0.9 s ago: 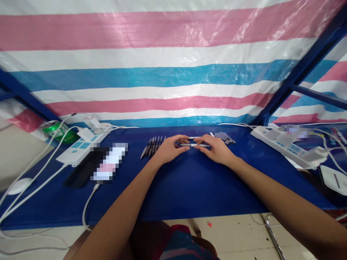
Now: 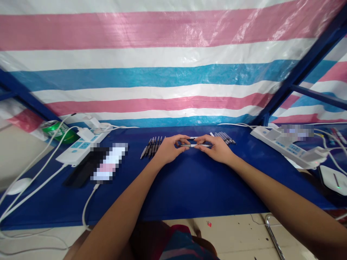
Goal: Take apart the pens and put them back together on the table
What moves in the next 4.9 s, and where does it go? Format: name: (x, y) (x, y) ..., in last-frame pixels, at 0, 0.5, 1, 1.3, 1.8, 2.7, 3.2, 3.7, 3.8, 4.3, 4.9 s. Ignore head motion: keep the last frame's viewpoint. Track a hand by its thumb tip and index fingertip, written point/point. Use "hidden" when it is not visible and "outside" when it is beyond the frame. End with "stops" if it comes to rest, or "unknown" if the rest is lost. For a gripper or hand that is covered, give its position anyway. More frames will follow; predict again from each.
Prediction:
pen front section with refill: (145, 150) (145, 150) (145, 150) (145, 150) (144, 148) (145, 146) (173, 141) (182, 149) (182, 149) (183, 147) (182, 141)
white pen barrel: (212, 134) hidden hidden hidden hidden (215, 138) (211, 135) (204, 143) (204, 144) (197, 146) (205, 139)
left hand: (188, 148)/(191, 139) (179, 143)/(183, 137) (179, 143)/(180, 140) (180, 143)/(181, 142) (164, 134)/(163, 132) (146, 149)/(147, 139) (171, 146)/(176, 136) (181, 152)/(182, 148) (179, 151)/(179, 150) (183, 147)/(185, 148) (181, 142)/(183, 143)
right hand: (197, 147)/(195, 141) (200, 144)/(197, 141) (203, 144)/(201, 140) (204, 142)/(202, 141) (204, 140)/(203, 139) (213, 135)/(216, 136) (210, 135)/(212, 136) (205, 146)/(202, 144) (205, 147)/(201, 146) (199, 149)/(195, 147) (204, 142)/(200, 139)

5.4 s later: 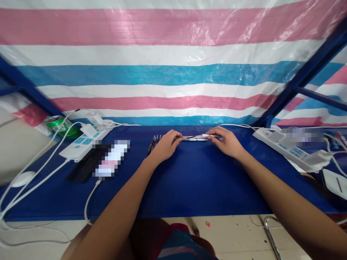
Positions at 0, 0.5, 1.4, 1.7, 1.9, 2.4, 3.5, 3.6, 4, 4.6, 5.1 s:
pen front section with refill: (183, 139) (187, 145) (187, 143) (187, 145) (187, 145) (187, 144) stops
white pen barrel: (208, 136) (200, 144) stops
left hand: (182, 138)/(183, 140) (188, 144)/(189, 144) (191, 147)/(190, 137) (191, 147)/(190, 135) (191, 146)/(191, 139) (190, 144)/(191, 137) (186, 145)/(188, 141) (186, 145)/(188, 141) (183, 144)/(184, 140) (180, 142)/(181, 138) (151, 140)/(149, 138)
right hand: (209, 138)/(205, 136) (202, 146)/(198, 144) (203, 144)/(199, 143) (203, 144)/(198, 144) (202, 145)/(198, 144) (202, 145)/(197, 143) (202, 147)/(199, 144) (202, 146)/(199, 142) (206, 144)/(207, 140) (206, 142)/(208, 139) (223, 133)/(221, 132)

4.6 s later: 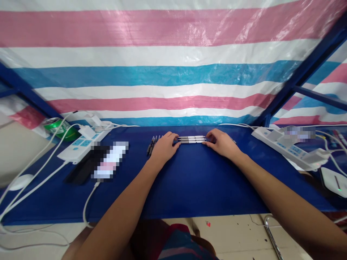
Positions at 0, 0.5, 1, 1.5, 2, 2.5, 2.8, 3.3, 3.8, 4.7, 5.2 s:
pen front section with refill: (149, 148) (149, 146) (149, 137) (182, 140) (182, 140) (185, 144) stops
clear pen barrel: hidden (220, 138) (216, 138) (213, 140) (211, 139) (199, 144) stops
left hand: (179, 142)/(179, 139) (149, 141)/(148, 139) (151, 137)/(150, 135) (181, 141)/(186, 140) (181, 143)/(185, 142) (184, 147)/(190, 145) (189, 148)/(193, 142) (192, 148)/(191, 137) (190, 147)/(190, 137) (184, 149)/(188, 139) (173, 137)/(172, 131)
right hand: (205, 142)/(207, 139) (221, 133)/(220, 132) (214, 138)/(216, 137) (210, 139)/(212, 142) (210, 140)/(213, 141) (200, 147)/(197, 145) (198, 149)/(194, 147) (198, 148)/(194, 146) (199, 147)/(195, 145) (201, 148)/(199, 145) (202, 144)/(201, 140)

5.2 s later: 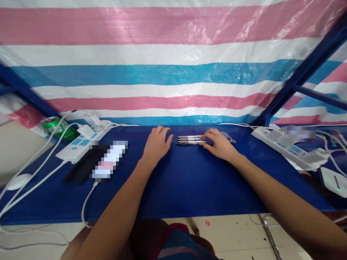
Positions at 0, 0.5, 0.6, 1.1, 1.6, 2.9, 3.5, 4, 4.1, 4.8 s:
pen front section with refill: (154, 144) (156, 139) (157, 139) (160, 134) (163, 128) (184, 143) (184, 142) (184, 142) (184, 142) (185, 147)
clear pen barrel: hidden (214, 136) (213, 136) (211, 134) (207, 134) (198, 144) (198, 142) (198, 142) (198, 142) (197, 147)
left hand: (172, 137)/(171, 131) (160, 140)/(156, 139) (160, 140)/(157, 139) (162, 136)/(160, 131) (166, 125)/(164, 124) (187, 135)/(188, 137) (189, 143)/(187, 134) (189, 144)/(188, 136) (190, 147)/(188, 135) (184, 149)/(187, 143)
right hand: (202, 144)/(200, 140) (214, 138)/(216, 138) (214, 138)/(215, 139) (212, 134)/(211, 135) (208, 136)/(207, 135) (197, 147)/(194, 145) (200, 144)/(197, 140) (200, 144)/(197, 141) (200, 144)/(197, 142) (200, 149)/(199, 146)

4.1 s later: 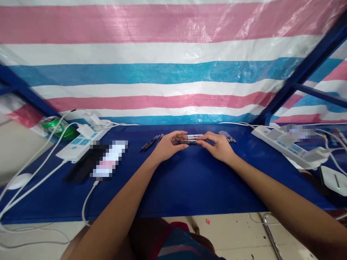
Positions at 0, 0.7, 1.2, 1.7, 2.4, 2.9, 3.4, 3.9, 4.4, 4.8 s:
pen front section with refill: (145, 146) (145, 146) (145, 146) (148, 143) (150, 140) (150, 137) (175, 136) (181, 142) (186, 145) (184, 143)
clear pen barrel: (222, 134) (222, 134) (221, 135) (220, 135) (218, 135) (215, 134) (204, 135) (201, 141) (198, 145) (198, 143)
left hand: (189, 146)/(187, 134) (184, 148)/(187, 142) (179, 141)/(179, 136) (153, 141)/(150, 139) (152, 143)/(152, 146) (152, 142)/(146, 133) (176, 139)/(179, 135) (183, 146)/(187, 142) (189, 142)/(189, 138) (188, 142)/(188, 137)
right hand: (199, 143)/(196, 141) (200, 148)/(199, 145) (203, 145)/(202, 142) (218, 135)/(221, 135) (219, 137)/(221, 136) (216, 136)/(217, 135) (204, 137)/(203, 133) (199, 144)/(198, 139) (197, 146)/(197, 141) (198, 142)/(199, 142)

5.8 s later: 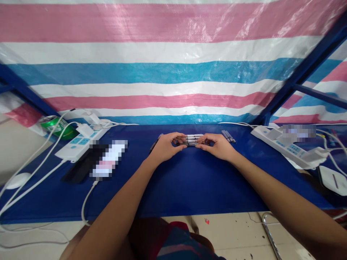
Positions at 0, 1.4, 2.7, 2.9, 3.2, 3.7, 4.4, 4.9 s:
pen front section with refill: hidden (160, 139) (183, 143) stops
clear pen barrel: (225, 135) (219, 134) (202, 140) (200, 141) (200, 143) (201, 138) stops
left hand: (186, 147)/(187, 138) (164, 141)/(160, 139) (186, 146)/(189, 145) (188, 147)/(189, 139) (192, 147)/(189, 136) (184, 136)/(183, 142) (187, 141)/(188, 137) (188, 142)/(188, 135)
right hand: (198, 147)/(198, 144) (219, 135)/(220, 134) (199, 144)/(199, 138) (197, 146)/(198, 140) (196, 148)/(196, 142) (198, 143)/(199, 138) (201, 139)/(202, 138) (201, 139)/(202, 138)

